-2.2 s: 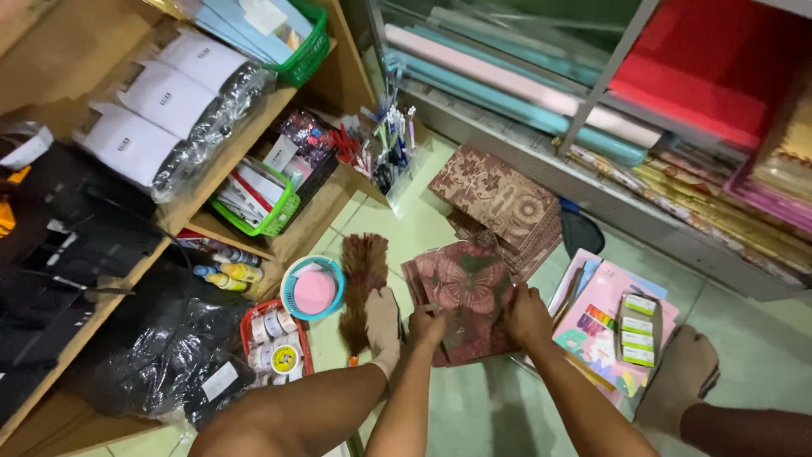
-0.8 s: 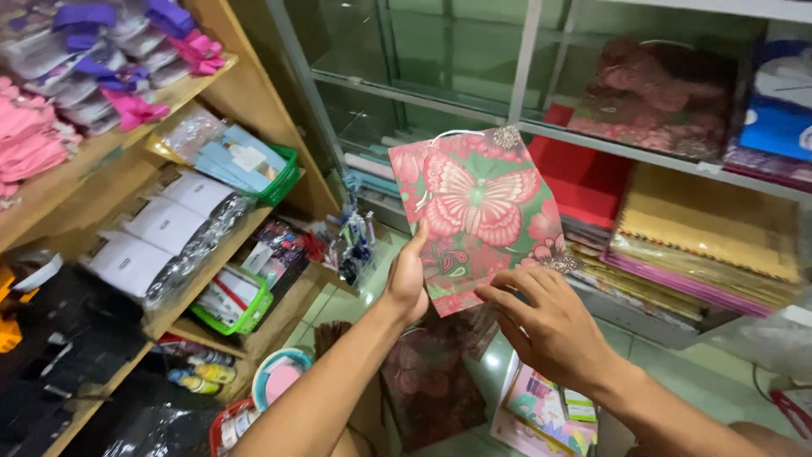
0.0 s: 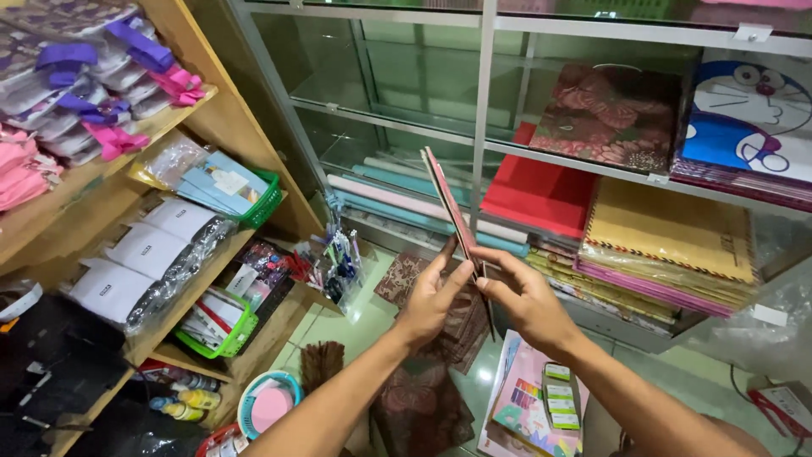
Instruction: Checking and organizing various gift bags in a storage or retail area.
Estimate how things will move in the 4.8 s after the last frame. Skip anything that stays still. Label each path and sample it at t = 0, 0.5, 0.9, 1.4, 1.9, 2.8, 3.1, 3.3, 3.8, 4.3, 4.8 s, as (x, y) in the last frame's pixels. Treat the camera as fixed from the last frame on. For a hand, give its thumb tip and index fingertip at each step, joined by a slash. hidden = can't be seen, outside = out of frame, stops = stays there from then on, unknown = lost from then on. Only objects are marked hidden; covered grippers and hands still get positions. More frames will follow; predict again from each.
pink butterfly gift bag: (457, 228) (463, 239) (492, 244) (483, 247) (475, 264) (467, 262) (471, 256) (492, 241) (486, 206) (476, 222) (476, 235)
left hand: (461, 266)/(468, 241) (451, 271)/(471, 259) (465, 281)/(469, 264) (424, 254)/(416, 233) (452, 262)/(470, 255) (440, 270)/(462, 261) (451, 267)/(471, 256) (477, 295)/(487, 264) (443, 251)/(437, 250) (426, 263)/(430, 263) (415, 252)/(408, 240)
right hand: (482, 281)/(470, 254) (488, 289)/(476, 250) (503, 263)/(509, 223) (542, 233)/(533, 208) (469, 285)/(461, 259) (493, 278)/(472, 263) (486, 270)/(473, 252) (493, 267)/(488, 261) (522, 243)/(507, 243) (542, 236)/(544, 224) (567, 226)/(590, 209)

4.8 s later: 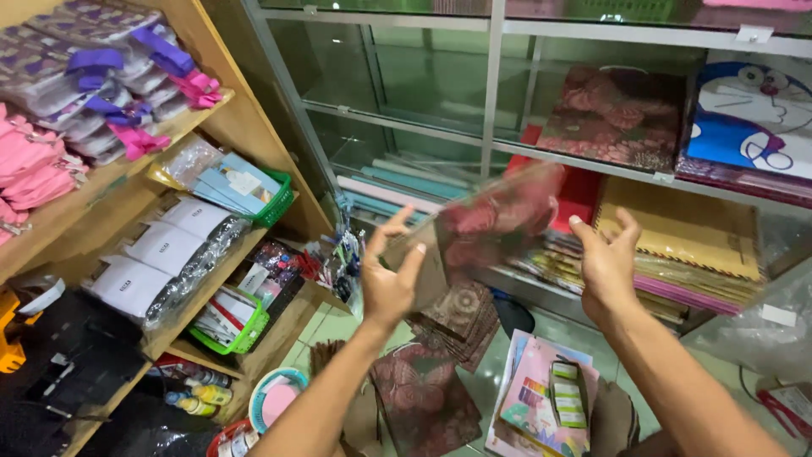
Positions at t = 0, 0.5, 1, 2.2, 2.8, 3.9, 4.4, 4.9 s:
pink butterfly gift bag: (482, 228) (477, 234) (468, 246) (473, 261) (476, 253) (467, 237) (550, 195) (580, 149)
left hand: (422, 245)/(415, 233) (487, 276)/(477, 238) (459, 266)/(455, 236) (477, 276)/(470, 250) (429, 256)/(436, 243) (419, 242)/(420, 236) (464, 266)/(452, 226) (503, 183)/(500, 165)
right hand: (573, 222)/(597, 205) (493, 270)/(486, 236) (483, 286)/(482, 242) (491, 272)/(481, 253) (522, 264)/(516, 236) (511, 261)/(524, 242) (591, 224)/(598, 203) (625, 176)/(656, 158)

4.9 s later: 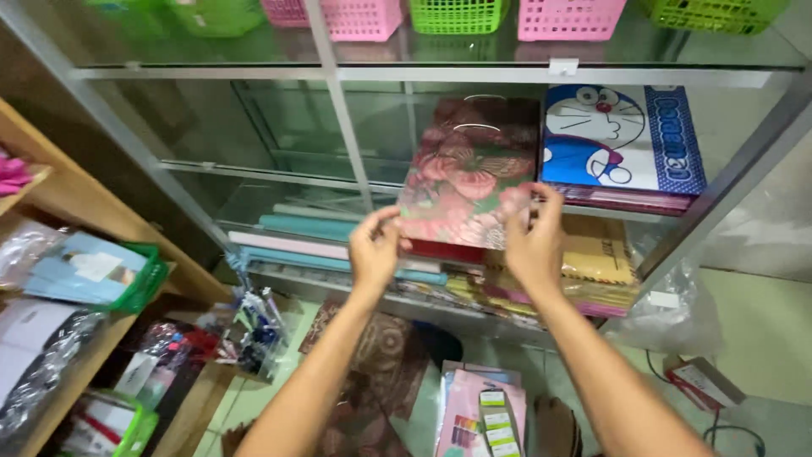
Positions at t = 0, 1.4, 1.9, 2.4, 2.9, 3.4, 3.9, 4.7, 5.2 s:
pink butterfly gift bag: (467, 185) (478, 143) (481, 143) (481, 147) (484, 149) (481, 157) stops
pink butterfly gift bag: (362, 425) (362, 425) (362, 425) (362, 425) (362, 425) (362, 425) (360, 434) (318, 450) outside
left hand: (401, 229)/(397, 210) (430, 187)/(423, 181) (431, 191)/(434, 182) (427, 187)/(418, 178) (421, 191)/(424, 178) (376, 278)/(378, 277) (365, 456)/outside (356, 381)/(363, 389) (283, 323)/(334, 314)
right hand: (511, 207)/(534, 186) (494, 190)/(488, 174) (493, 199)/(488, 177) (500, 197)/(493, 189) (505, 205)/(495, 195) (432, 304)/(419, 289) (417, 449)/(424, 416) (374, 409)/(377, 394) (386, 401)/(357, 373)

